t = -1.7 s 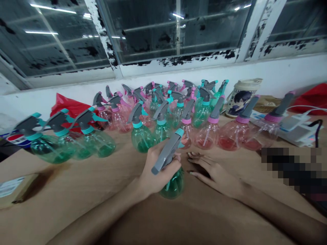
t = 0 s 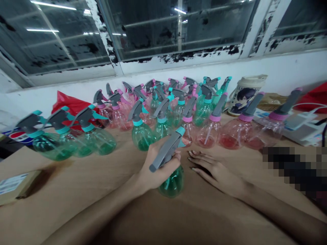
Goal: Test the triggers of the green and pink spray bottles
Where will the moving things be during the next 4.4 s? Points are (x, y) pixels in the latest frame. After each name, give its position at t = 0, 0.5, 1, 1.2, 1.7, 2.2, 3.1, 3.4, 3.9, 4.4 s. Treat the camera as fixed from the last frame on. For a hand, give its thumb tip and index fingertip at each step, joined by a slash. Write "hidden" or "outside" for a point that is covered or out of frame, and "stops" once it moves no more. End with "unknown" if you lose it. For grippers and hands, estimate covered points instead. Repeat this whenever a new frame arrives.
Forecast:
green spray bottle with grey and teal trigger: (170, 171) (170, 171) (170, 171) (170, 172) (169, 168) (169, 168) stops
left hand: (179, 155)/(183, 151) (179, 155)/(184, 150) (181, 154)/(183, 152) (181, 153)/(183, 153) (178, 151)/(181, 148) (178, 150)/(179, 149) (177, 149)/(181, 149) (174, 150)/(174, 152) (173, 152)/(180, 143) (173, 151)/(172, 154)

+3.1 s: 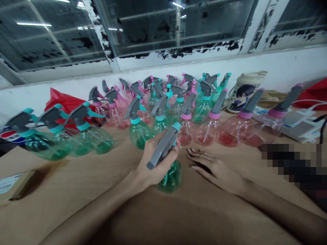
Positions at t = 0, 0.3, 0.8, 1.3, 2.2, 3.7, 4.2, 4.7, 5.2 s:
green spray bottle with grey and teal trigger: (168, 166) (166, 163) (167, 164) (167, 164) (167, 164) (114, 141) (116, 137) (115, 133) (115, 133)
green spray bottle with grey and teal trigger: (138, 129) (138, 129) (138, 129) (138, 129) (138, 129) (131, 137) (131, 136) (123, 165) outside
left hand: (176, 147)/(180, 148) (173, 148)/(173, 150) (172, 150)/(179, 141) (172, 150)/(170, 153) (177, 150)/(177, 139) (116, 133)/(112, 131) (118, 130)/(114, 128) (111, 161)/(100, 140) (163, 202)/(161, 165)
right hand: (196, 169)/(188, 157) (196, 169)/(187, 157) (196, 169)/(187, 157) (196, 169)/(187, 157) (196, 168)/(187, 156) (131, 138)/(145, 119) (127, 137)/(144, 124) (122, 167)/(145, 146) outside/(147, 184)

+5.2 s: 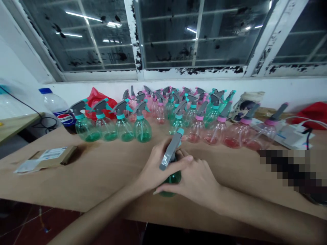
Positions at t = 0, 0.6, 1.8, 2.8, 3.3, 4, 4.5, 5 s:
green spray bottle with grey and teal trigger: (170, 171) (189, 150) (192, 138) stops
left hand: (189, 157)/(186, 139) (191, 142)/(194, 140) (194, 136)/(195, 136) (193, 137)/(194, 138) unknown
right hand: (157, 190)/(170, 157) (204, 158)/(200, 150) stops

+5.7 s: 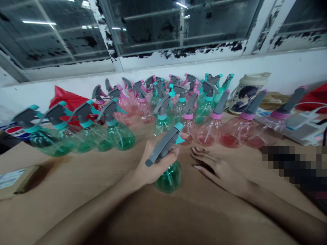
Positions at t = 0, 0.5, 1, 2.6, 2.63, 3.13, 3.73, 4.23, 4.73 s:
green spray bottle with grey and teal trigger: (167, 166) (167, 167) hidden (165, 166) (165, 166) (166, 165) (165, 167) (163, 166) (140, 143)
left hand: (178, 150)/(183, 142) (176, 152)/(176, 153) unknown
right hand: (199, 168)/(192, 155) (199, 168)/(192, 155) (199, 168)/(192, 155) (199, 168)/(192, 155) (199, 168)/(192, 155) (199, 168)/(192, 155) (198, 168)/(191, 155) (198, 167)/(192, 155) (188, 153)/(183, 143)

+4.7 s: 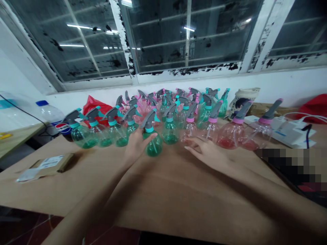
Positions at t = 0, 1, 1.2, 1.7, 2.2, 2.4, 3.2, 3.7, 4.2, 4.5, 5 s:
green spray bottle with grey and teal trigger: (152, 138) (151, 129) stops
green spray bottle with grey and teal trigger: (170, 128) (169, 128) (169, 129) (171, 149) (173, 177) (174, 172) (177, 154) stops
left hand: (156, 134)/(151, 133) (156, 125)/(150, 123) (156, 125)/(151, 123) (162, 153)/(156, 134) (181, 162)/(188, 146) (178, 158)/(188, 144) (183, 146)/(183, 147) (181, 146)/(185, 140) (183, 144)/(187, 136) (182, 144)/(183, 145) (181, 144)/(184, 146)
right hand: (189, 147)/(186, 140) (164, 128)/(174, 124) (164, 130)/(174, 125) (168, 155)/(177, 146) (176, 199)/(176, 166) (191, 176)/(187, 158) (195, 167)/(191, 153) (197, 168)/(192, 154) stops

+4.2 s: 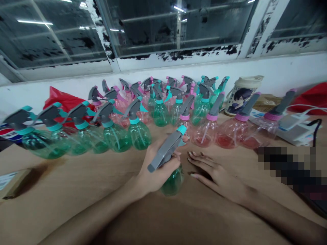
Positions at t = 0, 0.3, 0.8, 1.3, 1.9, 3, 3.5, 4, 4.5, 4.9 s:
left hand: (178, 156)/(183, 144) (177, 156)/(178, 157) (175, 156)/(179, 158) (176, 156)/(177, 155) (177, 157)/(186, 145) unknown

